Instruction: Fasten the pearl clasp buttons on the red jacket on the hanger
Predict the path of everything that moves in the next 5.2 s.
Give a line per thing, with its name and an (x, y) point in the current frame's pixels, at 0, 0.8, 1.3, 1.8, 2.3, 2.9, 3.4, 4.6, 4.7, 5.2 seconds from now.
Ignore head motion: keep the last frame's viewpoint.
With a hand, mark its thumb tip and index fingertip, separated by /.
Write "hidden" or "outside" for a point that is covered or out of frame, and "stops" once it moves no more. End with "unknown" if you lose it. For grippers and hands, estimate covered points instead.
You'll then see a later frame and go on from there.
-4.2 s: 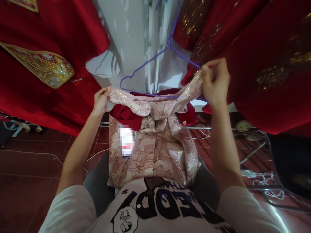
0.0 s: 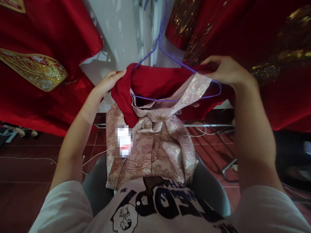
red jacket with pearl clasps: (153, 82) (157, 85) (158, 87) (154, 82) (154, 87) (155, 87) (155, 87) (155, 87) (155, 86) (156, 88)
left hand: (128, 69)/(126, 78) (131, 74)/(124, 84) (133, 76)/(126, 84) (126, 76)/(121, 80) (151, 89)/(147, 86) (152, 95)/(150, 92) (148, 102)/(151, 100) (152, 99)/(153, 100) (153, 99)/(154, 99) (148, 106)/(151, 106)

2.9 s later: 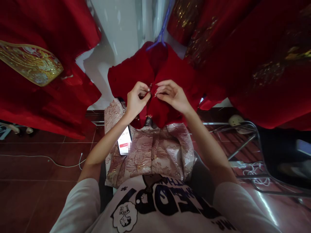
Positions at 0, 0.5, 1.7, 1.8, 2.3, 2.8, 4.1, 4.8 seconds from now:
left hand: (152, 92)/(150, 88) (148, 99)/(151, 97) (152, 95)/(153, 97) (153, 95)/(154, 96) (148, 103)/(151, 103) (150, 115)/(150, 109) (134, 109)/(135, 103) (136, 105)/(137, 102)
right hand: (157, 96)/(157, 87) (157, 93)/(156, 89) (156, 95)/(156, 88) (156, 95)/(157, 86) (166, 108)/(166, 101) (160, 111)/(164, 105) (142, 110)/(148, 109) (141, 102)/(142, 102)

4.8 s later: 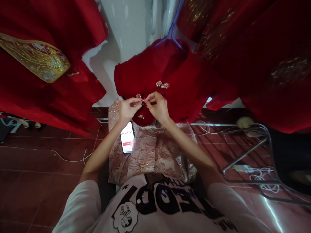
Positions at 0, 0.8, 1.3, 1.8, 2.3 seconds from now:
left hand: (141, 103)/(142, 100) (138, 118)/(142, 118) (141, 122)/(143, 120) (144, 123)/(142, 119) (142, 120)/(142, 119)
right hand: (146, 100)/(147, 100) (162, 118)/(160, 115) (160, 123)/(162, 121) (146, 119)/(148, 118) (145, 119)/(148, 119)

